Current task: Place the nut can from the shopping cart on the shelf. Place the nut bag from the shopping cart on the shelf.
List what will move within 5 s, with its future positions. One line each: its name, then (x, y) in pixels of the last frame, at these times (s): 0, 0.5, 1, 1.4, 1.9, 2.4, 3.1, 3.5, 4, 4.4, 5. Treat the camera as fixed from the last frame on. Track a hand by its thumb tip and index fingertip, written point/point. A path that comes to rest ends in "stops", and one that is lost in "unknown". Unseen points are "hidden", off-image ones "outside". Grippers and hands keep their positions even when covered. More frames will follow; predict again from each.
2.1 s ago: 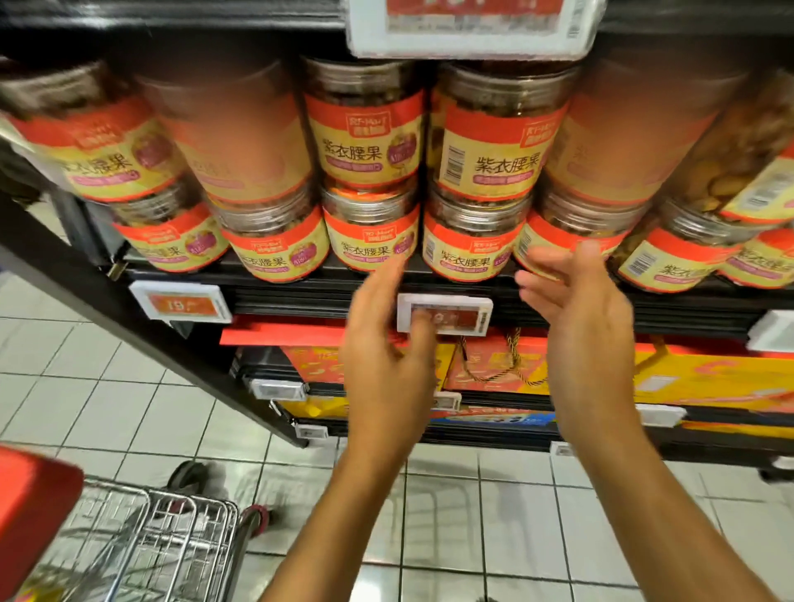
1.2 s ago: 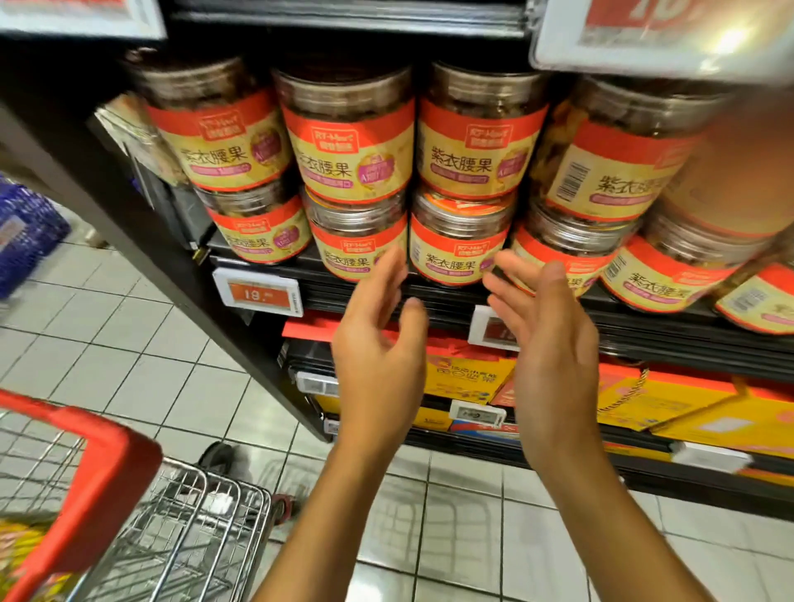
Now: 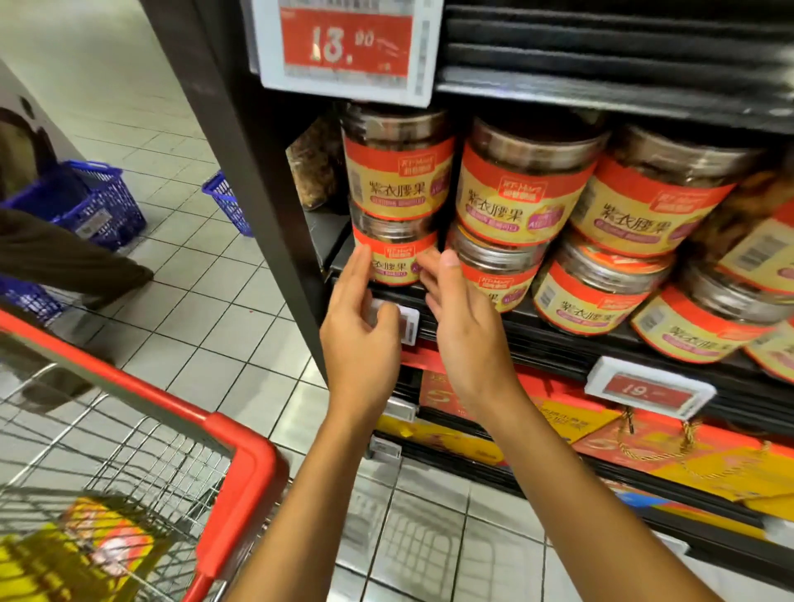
left hand: (387, 309)/(370, 241) (361, 376)/(391, 342) unknown

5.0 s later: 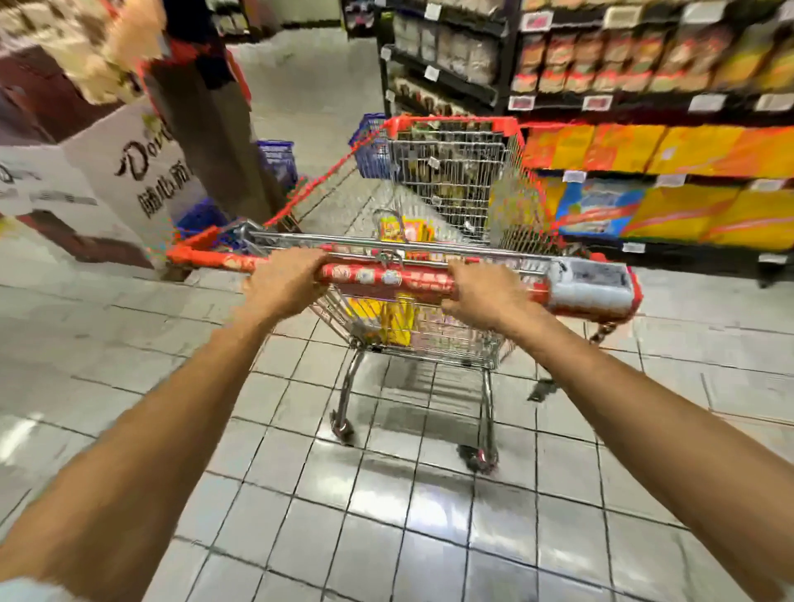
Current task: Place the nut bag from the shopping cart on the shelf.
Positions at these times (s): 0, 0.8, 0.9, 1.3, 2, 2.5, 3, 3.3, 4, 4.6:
metal shopping cart with red trim: (416, 248) (504, 328) (525, 344) (616, 373) (786, 335) outside outside outside outside outside
left hand: (328, 283)/(326, 267) (526, 572)/(504, 521) outside/(539, 584) outside outside outside outside outside outside outside
right hand: (444, 301)/(456, 271) outside outside outside outside outside outside outside unknown

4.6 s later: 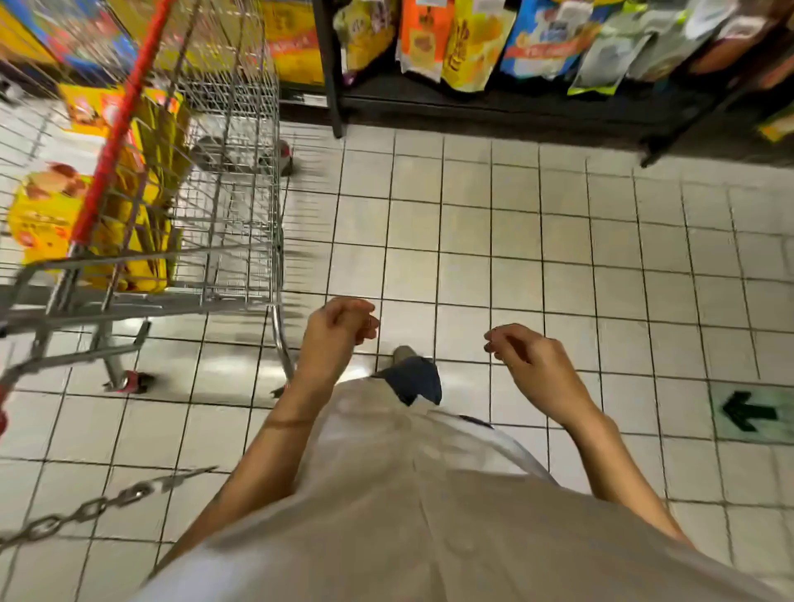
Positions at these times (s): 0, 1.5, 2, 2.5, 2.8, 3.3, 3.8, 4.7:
yellow and white macadamia bag: (52, 201) (62, 208) (141, 226) (194, 248) (193, 246) (108, 207) outside outside
yellow and white macadamia bag: hidden hidden (70, 149) (70, 149) (75, 157) (37, 91) outside outside
left hand: (362, 305)/(375, 306) (79, 208)/(83, 197) (102, 220)/(117, 209) (148, 252)/(170, 251) (146, 247)/(174, 250) (47, 191)/(86, 199) outside outside
right hand: (492, 330)/(480, 333) (35, 148)/(46, 152) (62, 170)/(97, 174) (34, 212)/(24, 205) (97, 166)/(61, 157) (71, 99)/(56, 90) outside outside

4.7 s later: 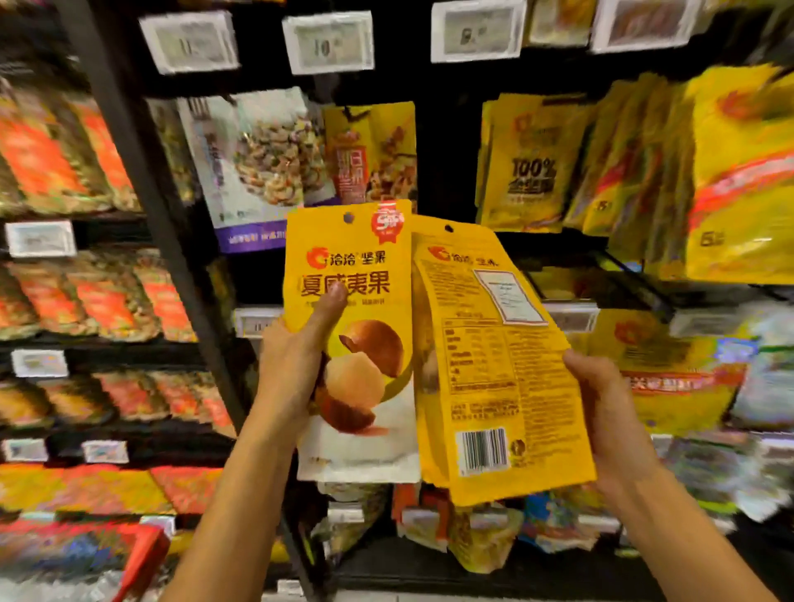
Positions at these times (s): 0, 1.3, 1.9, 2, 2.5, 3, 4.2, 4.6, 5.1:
yellow and white macadamia bag: (355, 344) (463, 197) (471, 151) (471, 151) (471, 151) (471, 151) hidden hidden hidden
yellow and white macadamia bag: (496, 360) (605, 220) (569, 201) (536, 194) (525, 189) (496, 216) (459, 166) (456, 181) hidden
left hand: (341, 289)/(347, 284) (457, 148)/(457, 158) (526, 208)/(480, 203) (543, 228)/(494, 213) (521, 217)/(524, 215) (454, 142)/(472, 155) (411, 201)/(392, 182) (266, 460)/(282, 452) unknown
right hand: (574, 370)/(524, 366) (632, 232)/(609, 222) (601, 215)/(559, 210) (578, 195)/(545, 199) (530, 193)/(519, 176) (514, 195)/(491, 201) (493, 187)/(503, 182) (352, 365)/(345, 371) outside

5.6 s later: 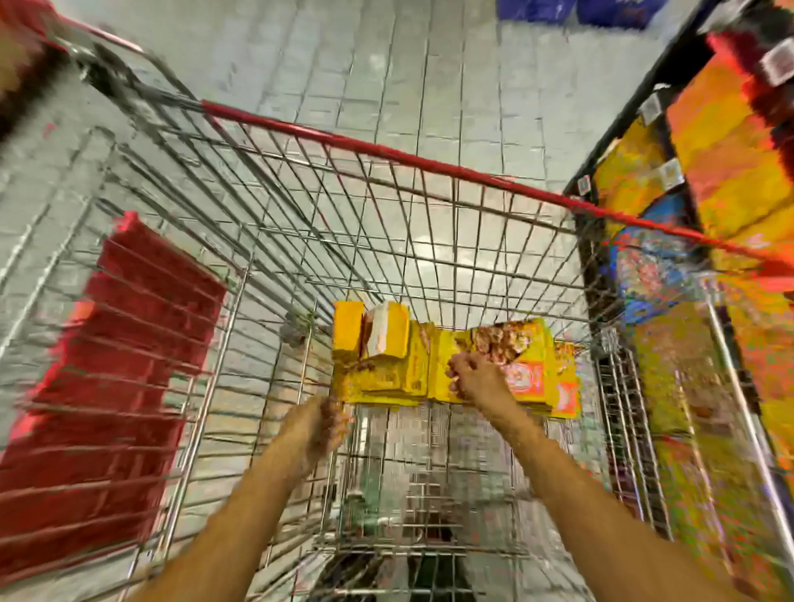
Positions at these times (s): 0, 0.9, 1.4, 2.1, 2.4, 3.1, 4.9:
yellow and white macadamia bag: (387, 330) (392, 417) (350, 458) (356, 455) (356, 389) hidden hidden
yellow and white macadamia bag: (349, 329) (349, 329) (345, 347) (391, 391) (450, 334) hidden hidden
left hand: (328, 405)/(341, 411) (375, 402)/(396, 412) (345, 438)/(350, 452) (354, 431)/(352, 445) (356, 381)/(351, 380) unknown
right hand: (451, 360)/(447, 375) (425, 423)/(432, 430) (315, 302)/(348, 308) (399, 414)/(409, 398) (457, 389)/(460, 376) unknown

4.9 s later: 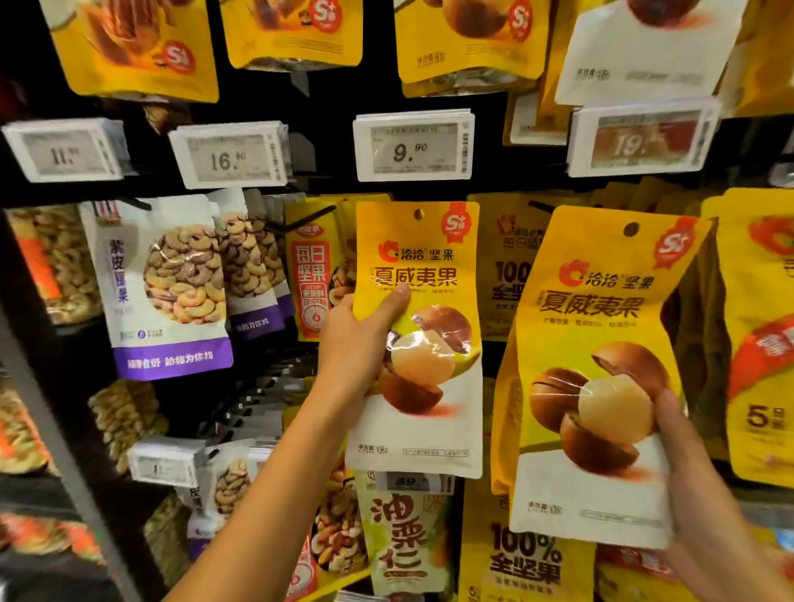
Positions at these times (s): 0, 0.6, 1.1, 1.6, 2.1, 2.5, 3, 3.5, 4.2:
yellow and white macadamia bag: (595, 379) (573, 368) (435, 350) (423, 341) (419, 334) (421, 320) (418, 311) hidden hidden
left hand: (401, 284)/(404, 287) (402, 284)/(403, 285) (388, 272)/(409, 266) (378, 244)/(412, 267) (380, 238)/(410, 264) (387, 255)/(408, 266) (283, 412)/(301, 405) outside unknown
right hand: (689, 429)/(587, 386) (621, 393)/(558, 384) (476, 359)/(451, 354) (467, 356)/(435, 352) (464, 345)/(432, 339) (451, 351)/(439, 339) (390, 470)/(394, 447) outside unknown

